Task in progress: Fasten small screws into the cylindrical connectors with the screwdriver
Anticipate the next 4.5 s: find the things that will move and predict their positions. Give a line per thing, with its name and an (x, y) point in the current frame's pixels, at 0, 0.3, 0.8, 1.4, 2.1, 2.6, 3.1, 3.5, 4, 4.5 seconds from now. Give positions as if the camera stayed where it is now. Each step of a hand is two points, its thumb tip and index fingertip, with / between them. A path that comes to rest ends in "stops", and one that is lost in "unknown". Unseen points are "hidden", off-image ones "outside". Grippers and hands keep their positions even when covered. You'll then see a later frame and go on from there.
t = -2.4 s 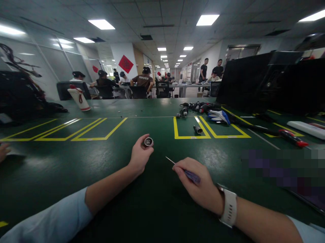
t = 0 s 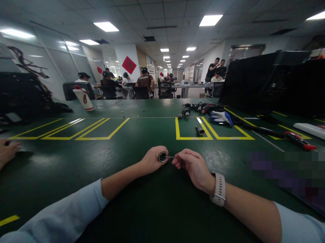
purple-handled screwdriver: (180, 157) (184, 163) (184, 163) (183, 159) (184, 160) (181, 158) (181, 160) (183, 161) (180, 158) (180, 159)
right hand: (180, 154)/(177, 158) (176, 160)/(174, 166) (177, 159)/(175, 164) (179, 157)/(176, 163) (178, 158)/(176, 163) (179, 155)/(177, 158) (178, 158)/(176, 163) (177, 159)/(175, 164) (179, 155)/(176, 157) (178, 157)/(176, 161)

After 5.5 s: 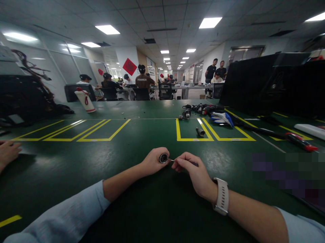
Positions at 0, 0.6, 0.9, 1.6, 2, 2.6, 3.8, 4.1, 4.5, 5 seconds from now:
cylindrical metal connector: (164, 159) (163, 159) (164, 162) (164, 160) (165, 160) (164, 159) (162, 157) (164, 159) (169, 165) (175, 173)
purple-handled screwdriver: (183, 162) (181, 160) (181, 162) (184, 167) (182, 162) (183, 162) (181, 159) (188, 155) stops
left hand: (170, 161)/(166, 161) (170, 160)/(166, 161) (170, 164)/(167, 165) (171, 163)/(167, 162) (170, 163)/(167, 163) (169, 161)/(166, 161) (172, 161)/(166, 160) (172, 161)/(169, 162) (174, 167)/(174, 169) (189, 214)/(186, 209)
right hand: (178, 160)/(176, 165) (180, 157)/(177, 160) (179, 158)/(178, 162) (176, 164)/(174, 170) (179, 158)/(177, 163) (178, 159)/(175, 166) (181, 155)/(178, 159) (190, 150)/(190, 155) (191, 149)/(192, 153) (191, 149)/(192, 152)

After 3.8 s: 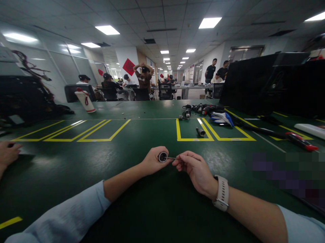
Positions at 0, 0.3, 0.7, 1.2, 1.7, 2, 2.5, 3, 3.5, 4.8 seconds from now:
cylindrical metal connector: (162, 157) (165, 159) (169, 165) (175, 173) (179, 179) (167, 167) (166, 164) (176, 170) (171, 163) (169, 164)
purple-handled screwdriver: (182, 159) (189, 155) (191, 154) (190, 153) (189, 154) (190, 152) (197, 156) (203, 188) (200, 188) (192, 180)
left hand: (172, 161)/(166, 160) (173, 161)/(169, 162) (174, 167)/(174, 169) (190, 214)/(187, 209) (197, 227)/(192, 209) (194, 215)/(188, 196) (166, 172)/(172, 164) (175, 176)/(181, 165) (173, 170)/(176, 156) (171, 165)/(172, 158)
right hand: (181, 155)/(179, 158) (191, 150)/(191, 155) (192, 149)/(193, 153) (192, 149)/(193, 152) (191, 149)/(191, 152) (192, 148)/(193, 151) (197, 147)/(201, 154) (188, 173)/(202, 193) (184, 174)/(199, 194) (181, 179)/(184, 185)

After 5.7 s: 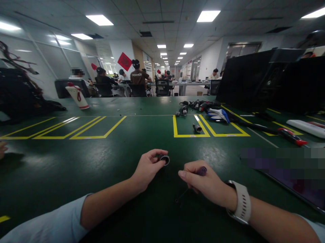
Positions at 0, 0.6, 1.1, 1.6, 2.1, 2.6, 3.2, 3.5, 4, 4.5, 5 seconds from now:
purple-handled screwdriver: (193, 182) (191, 183) (189, 169) (188, 173) (186, 176) (196, 184) (193, 182) (194, 170) (193, 163) (190, 169) (185, 176)
small dark screw: (177, 200) (171, 196) hidden hidden hidden hidden hidden hidden hidden hidden hidden
small dark screw: (180, 205) (180, 205) (180, 205) (180, 205) (180, 205) (180, 205) (179, 201) (169, 179) (168, 159) hidden hidden
right hand: (179, 173)/(191, 189) (177, 171)/(188, 188) (182, 168)/(183, 175) (178, 172)/(180, 178) (177, 175)/(179, 181) (178, 176)/(193, 192) (177, 173)/(189, 190) (188, 157)/(190, 173) (186, 160)/(187, 167) (183, 165)/(181, 172) (179, 175)/(176, 180)

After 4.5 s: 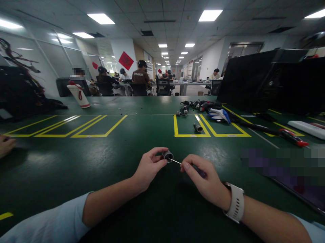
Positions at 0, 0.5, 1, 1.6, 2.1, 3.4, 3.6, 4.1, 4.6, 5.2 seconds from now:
cylindrical metal connector: (168, 157) (168, 159) (167, 161) (167, 160) (162, 150) (156, 138) (158, 142) stops
purple-handled screwdriver: (191, 168) (186, 175) (184, 181) (183, 181) (184, 176) (177, 144) stops
left hand: (168, 161)/(168, 149) (168, 160)/(169, 152) (166, 162)/(170, 158) (167, 161)/(169, 156) (163, 152)/(163, 143) (162, 142)/(159, 140) (163, 144)/(161, 143) stops
right hand: (184, 164)/(182, 172) (180, 174)/(177, 179) (179, 181)/(177, 187) (178, 180)/(176, 184) (180, 176)/(176, 180) (173, 141)/(172, 146) (168, 146)/(167, 150) (172, 140)/(170, 144) stops

